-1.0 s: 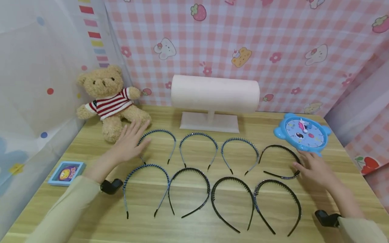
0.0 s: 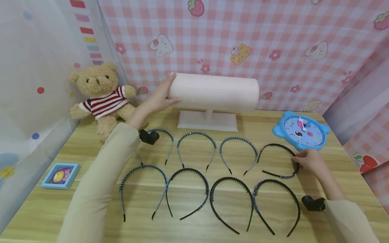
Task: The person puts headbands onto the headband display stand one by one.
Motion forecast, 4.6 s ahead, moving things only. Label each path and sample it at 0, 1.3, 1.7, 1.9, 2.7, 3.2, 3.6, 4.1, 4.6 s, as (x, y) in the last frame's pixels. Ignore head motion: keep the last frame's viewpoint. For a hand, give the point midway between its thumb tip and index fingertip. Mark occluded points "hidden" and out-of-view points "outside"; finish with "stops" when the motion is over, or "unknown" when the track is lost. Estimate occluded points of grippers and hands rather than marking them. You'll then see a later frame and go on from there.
black headband with blue rhinestones: (279, 161) (278, 140) (272, 120) (265, 111) (258, 99) (258, 95) (257, 96) (253, 96) (253, 95)
right hand: (289, 157) (285, 127) (281, 116) (274, 109) (257, 95) (254, 91) (255, 87) (250, 89) (248, 93)

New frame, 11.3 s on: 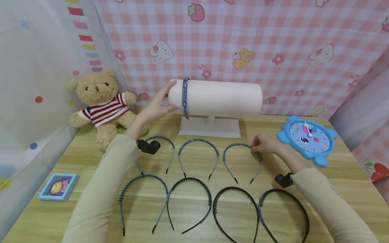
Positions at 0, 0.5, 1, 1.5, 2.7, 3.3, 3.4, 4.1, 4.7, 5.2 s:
blue toothed headband: (243, 161) (248, 155) (257, 145) (264, 113) (256, 99) (258, 101) (257, 101) (241, 101) (214, 100) (198, 98)
right hand: (249, 147) (255, 140) (264, 133) (271, 113) (254, 98) (256, 96) (254, 97) (236, 98) (212, 96) (195, 95)

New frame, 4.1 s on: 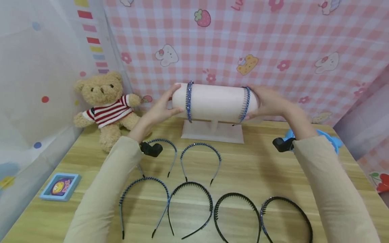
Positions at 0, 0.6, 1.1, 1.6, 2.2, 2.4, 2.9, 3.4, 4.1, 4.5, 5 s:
blue toothed headband: (246, 105) (218, 104) (202, 102) stops
blue toothed headband: (201, 162) (201, 162) (201, 162) (201, 162) (201, 162) (201, 162) (201, 163) (199, 159) (226, 157) (254, 156) (267, 150)
right hand: (240, 102) (216, 100) (199, 99) (207, 98) (216, 143) (215, 150) (216, 152) (213, 145) (236, 143) (261, 141) (269, 136)

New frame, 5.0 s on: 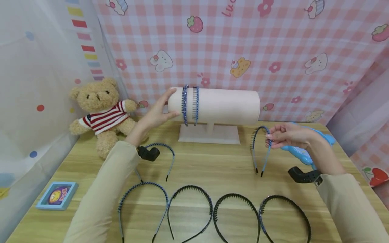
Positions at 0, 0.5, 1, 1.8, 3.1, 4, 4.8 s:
blue toothed headband: (261, 149) (263, 125) (263, 110) (256, 107) (242, 108) (208, 106) (206, 106)
right hand: (263, 136) (267, 120) (262, 115) (256, 109) (237, 100) (204, 98) (200, 101)

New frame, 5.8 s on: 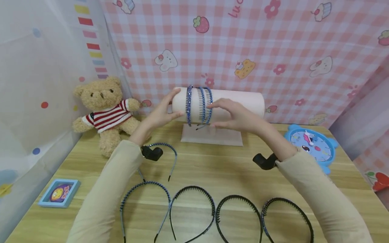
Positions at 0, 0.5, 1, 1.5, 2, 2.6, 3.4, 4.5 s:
blue toothed headband: (157, 161) (157, 161) (157, 161) (164, 159) (166, 156) (181, 154) (246, 160) (268, 116)
right hand: (207, 118) (188, 145) (178, 150) (181, 150) (182, 148) (196, 146) (257, 152) (259, 124)

